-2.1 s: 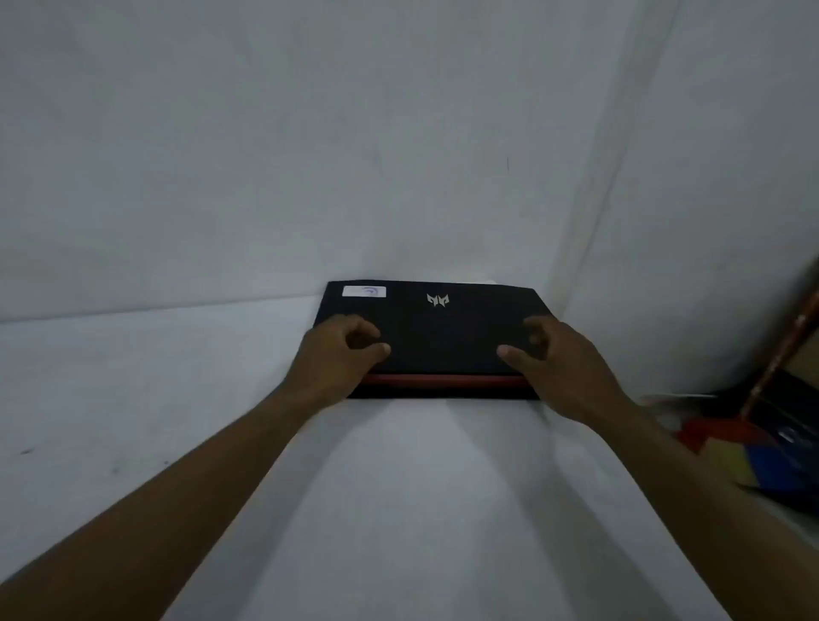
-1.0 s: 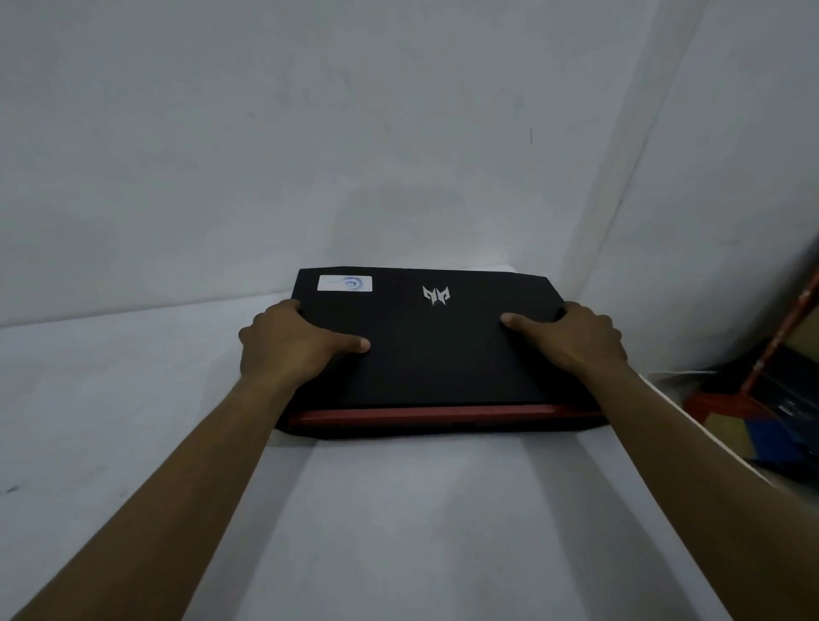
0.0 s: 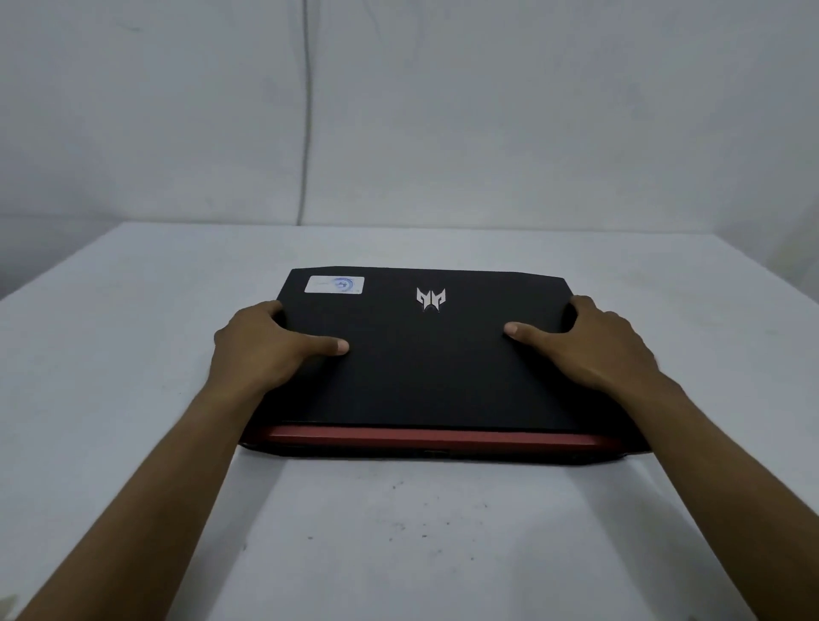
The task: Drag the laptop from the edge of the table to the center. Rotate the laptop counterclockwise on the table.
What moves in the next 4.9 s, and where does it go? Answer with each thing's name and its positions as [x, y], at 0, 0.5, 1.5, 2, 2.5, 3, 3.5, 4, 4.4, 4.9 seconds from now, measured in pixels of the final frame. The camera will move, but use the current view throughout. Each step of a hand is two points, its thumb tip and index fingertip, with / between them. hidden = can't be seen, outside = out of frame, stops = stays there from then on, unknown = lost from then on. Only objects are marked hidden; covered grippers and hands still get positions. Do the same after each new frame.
black laptop with red hinge: [433, 351] [416, 365] [439, 345] [431, 356] [429, 372] [426, 381] [424, 368] [437, 358] stops
left hand: [350, 344]/[312, 318] [329, 352]/[280, 328] [340, 322]/[329, 308] [297, 310]/[288, 303] [288, 306]/[246, 303] [319, 332]/[269, 318] [362, 331]/[313, 299] [384, 311]/[364, 277] [347, 298]/[346, 287] [344, 294]/[344, 285]
right hand: [509, 321]/[560, 310] [492, 328]/[542, 322] [532, 308]/[561, 290] [552, 309]/[575, 327] [526, 332]/[600, 344] [491, 329]/[537, 341] [461, 307]/[505, 319] [489, 321]/[538, 352] [492, 316]/[539, 333] [414, 282]/[417, 257]

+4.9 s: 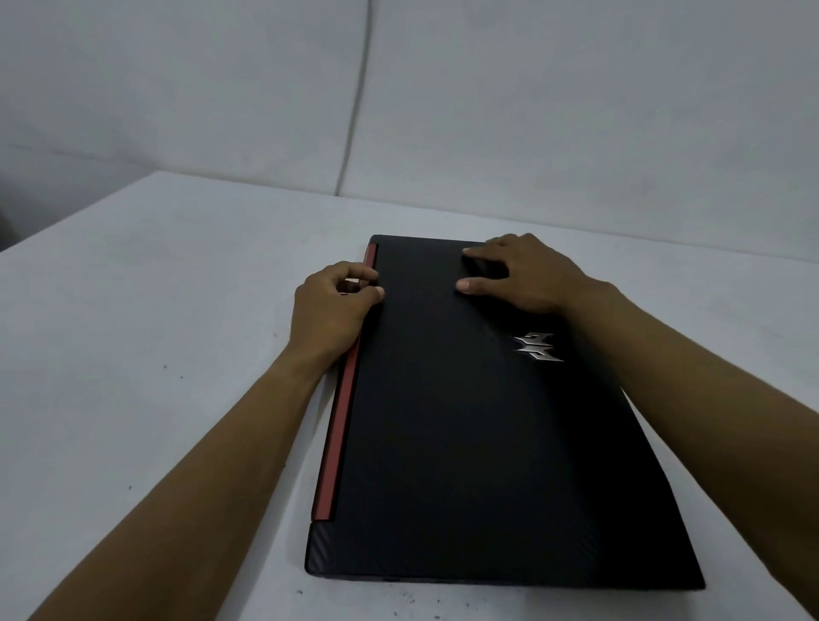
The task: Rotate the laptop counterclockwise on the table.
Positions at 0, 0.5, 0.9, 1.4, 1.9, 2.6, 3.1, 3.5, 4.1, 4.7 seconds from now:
black laptop with red hinge: [473, 374] [472, 376] [502, 385] [521, 412] [532, 432] [504, 392] [487, 398] [475, 421] [475, 432] [457, 423]
left hand: [376, 285]/[377, 275] [374, 286]/[376, 273] [380, 301]/[388, 290] [385, 349]/[396, 339] [380, 420]/[369, 392] [340, 310]/[349, 318] [312, 290]/[328, 297] [310, 293]/[325, 298] [368, 305]/[365, 310] [616, 348]/[575, 325]
right hand: [459, 281]/[464, 251] [454, 268]/[465, 238] [510, 277]/[532, 251] [569, 313]/[602, 308] [576, 320]/[611, 317] [591, 313]/[649, 322] [616, 343]/[687, 368] [642, 391]/[712, 439] [646, 386]/[718, 440] [684, 365]/[696, 353]

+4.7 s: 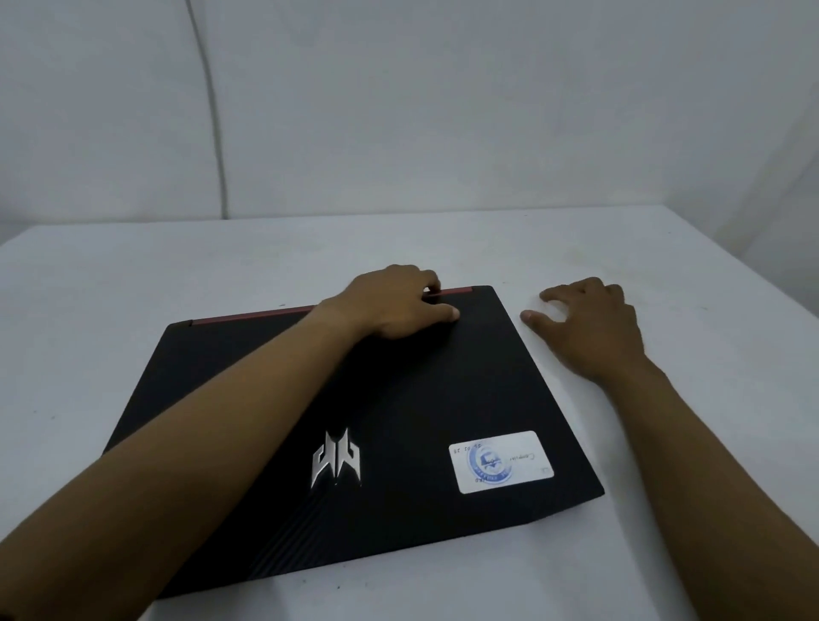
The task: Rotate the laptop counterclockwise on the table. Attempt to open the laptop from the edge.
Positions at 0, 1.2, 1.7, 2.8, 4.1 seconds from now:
black laptop with red hinge: [339, 403] [316, 446] [320, 444] [357, 441] [364, 461]
left hand: [458, 306]/[435, 294] [501, 366]/[468, 331] [333, 353]/[332, 320] [140, 350]/[183, 314] [161, 348]/[165, 345]
right hand: [527, 310]/[543, 299] [530, 313]/[551, 299] [409, 311]/[429, 290] [164, 340]/[228, 329] [140, 369]/[210, 349]

